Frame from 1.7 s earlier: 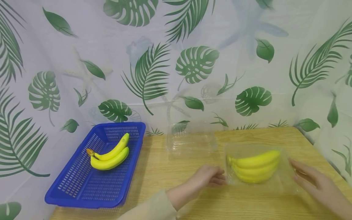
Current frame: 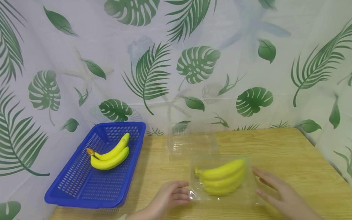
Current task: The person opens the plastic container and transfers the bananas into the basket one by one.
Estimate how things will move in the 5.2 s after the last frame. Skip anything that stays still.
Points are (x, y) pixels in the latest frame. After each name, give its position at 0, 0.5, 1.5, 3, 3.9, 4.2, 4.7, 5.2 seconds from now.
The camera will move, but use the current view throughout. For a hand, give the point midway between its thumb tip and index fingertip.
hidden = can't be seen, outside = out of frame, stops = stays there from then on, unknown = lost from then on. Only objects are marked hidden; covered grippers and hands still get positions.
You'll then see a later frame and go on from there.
clear plastic clamshell container: (222, 179) (213, 178) (196, 176) (192, 176) stops
bunch of three yellow bananas: (222, 178) (212, 177) (196, 174) (195, 169) stops
left hand: (190, 178) (182, 179) (169, 177) (164, 180) stops
right hand: (251, 174) (242, 171) (225, 166) (215, 160) (192, 168) (185, 174) (179, 179) (172, 183)

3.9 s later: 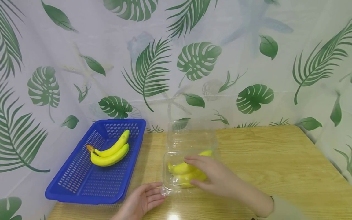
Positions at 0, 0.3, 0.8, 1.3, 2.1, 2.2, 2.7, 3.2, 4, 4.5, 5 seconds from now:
left hand: (164, 178) (164, 178) (165, 178) (164, 178) (167, 178) (168, 179) (170, 182) stops
right hand: (192, 165) (185, 171) (179, 176) (172, 180) (167, 182) (167, 181) (169, 181) (168, 183) (167, 182) stops

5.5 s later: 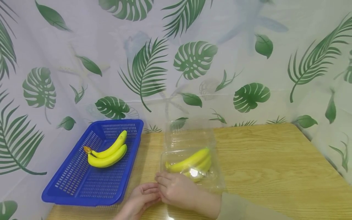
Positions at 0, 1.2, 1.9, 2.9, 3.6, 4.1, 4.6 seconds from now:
left hand: (169, 182) (168, 181) (167, 182) (169, 186) (180, 191) (186, 193) (195, 192)
right hand: (165, 181) (162, 177) (164, 177) (171, 177) (180, 175) (186, 175) (193, 173)

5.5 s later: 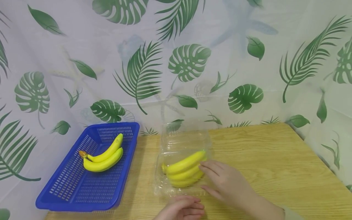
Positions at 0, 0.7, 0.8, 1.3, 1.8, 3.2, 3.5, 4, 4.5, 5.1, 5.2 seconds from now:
left hand: (203, 191) (208, 187) (208, 187) (212, 186) (212, 186) (214, 185) stops
right hand: (203, 170) (211, 170) (212, 170) (215, 173) stops

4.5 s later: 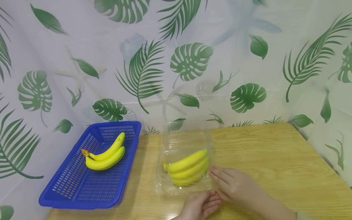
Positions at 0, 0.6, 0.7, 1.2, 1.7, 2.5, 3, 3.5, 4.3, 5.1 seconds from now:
clear plastic clamshell container: (187, 171) (187, 171) (188, 172) (187, 171) (187, 171) (187, 171) (187, 169) (186, 168) (186, 165) (186, 161)
left hand: (217, 185) (218, 185) (218, 186) (216, 185) (215, 184) (210, 185) stops
right hand: (214, 174) (215, 173) (216, 172) (213, 175) (213, 174) (214, 170) (212, 161) (211, 151) (210, 133) (209, 123)

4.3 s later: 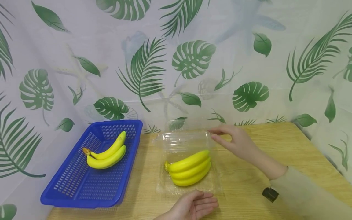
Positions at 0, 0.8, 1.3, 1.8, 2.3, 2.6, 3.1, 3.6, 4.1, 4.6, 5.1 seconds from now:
left hand: (211, 187) (211, 187) (212, 187) (212, 187) (216, 193) (217, 189) (203, 168) (190, 154) (184, 148) (183, 147) (188, 152)
right hand: (213, 132) (212, 122) stops

